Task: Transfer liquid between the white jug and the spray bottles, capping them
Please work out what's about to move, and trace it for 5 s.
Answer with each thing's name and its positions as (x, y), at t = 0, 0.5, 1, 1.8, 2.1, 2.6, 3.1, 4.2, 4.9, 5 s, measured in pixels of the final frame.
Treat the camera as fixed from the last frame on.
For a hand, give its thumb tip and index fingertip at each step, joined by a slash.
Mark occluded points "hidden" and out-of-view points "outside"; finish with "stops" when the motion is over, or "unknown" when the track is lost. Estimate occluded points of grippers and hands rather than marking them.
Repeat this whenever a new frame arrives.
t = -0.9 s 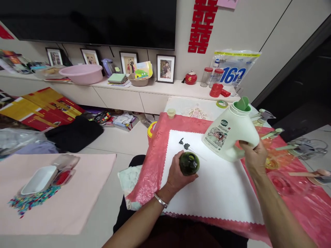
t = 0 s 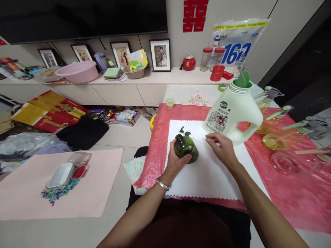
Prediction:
round dark green bottle: (186, 148) (188, 149) (185, 147) (194, 127) (204, 148) (209, 155) (205, 158) (209, 160) stops
black pump cap with tube: (186, 132) (186, 132) (212, 131) (259, 161) outside (229, 143) (220, 146) stops
left hand: (192, 156)/(179, 139) (200, 162)/(183, 138) (190, 152)/(180, 136) (206, 140)/(189, 114) (213, 166)/(198, 133) (218, 175)/(204, 139) (213, 172)/(200, 143) (220, 175)/(202, 146) stops
right hand: (208, 138)/(207, 137) (183, 135)/(186, 132) (210, 135)/(208, 130) (259, 164)/(253, 152) (321, 152)/(324, 134) (228, 147)/(225, 135) (213, 152)/(212, 142) (218, 152)/(215, 144) (215, 156)/(217, 139) (221, 154)/(220, 134)

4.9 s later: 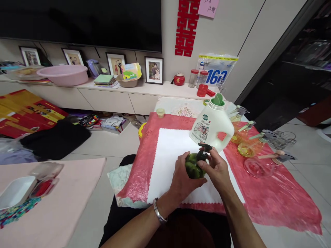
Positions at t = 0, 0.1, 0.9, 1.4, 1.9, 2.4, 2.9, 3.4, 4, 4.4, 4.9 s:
round dark green bottle: (194, 167) (195, 166) (195, 166) (195, 166) (196, 166) (196, 168) (199, 170) (239, 175) (266, 182) (263, 181) (263, 184)
black pump cap with tube: (203, 152) (202, 152) (202, 152) (203, 152) (204, 152) (208, 154) (210, 157) (263, 170) (293, 179) (287, 176) (288, 181)
left hand: (205, 181)/(190, 153) (204, 180)/(189, 153) (204, 182)/(188, 153) (206, 182)/(189, 154) (206, 182)/(190, 153) (204, 182)/(193, 155) (205, 184)/(195, 155) (194, 182)/(188, 153) (191, 179)/(187, 156) (191, 180)/(188, 157) (189, 182)/(188, 158)
right hand: (198, 160)/(200, 146) (202, 158)/(203, 142) (201, 158)/(214, 137) (201, 158)/(212, 137) (199, 159)/(211, 137) (203, 162)/(202, 144) (204, 164)/(206, 147) (250, 172)/(262, 159) (280, 178)/(304, 176) (278, 177)/(300, 176) (278, 187)/(300, 187)

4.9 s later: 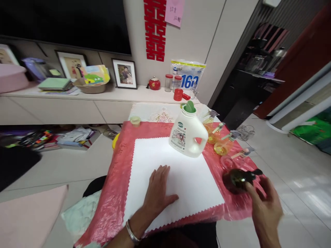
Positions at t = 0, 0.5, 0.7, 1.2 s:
left hand: (172, 195)/(169, 169) (177, 198)/(170, 169) (173, 191)/(168, 171) (156, 181)/(145, 156)

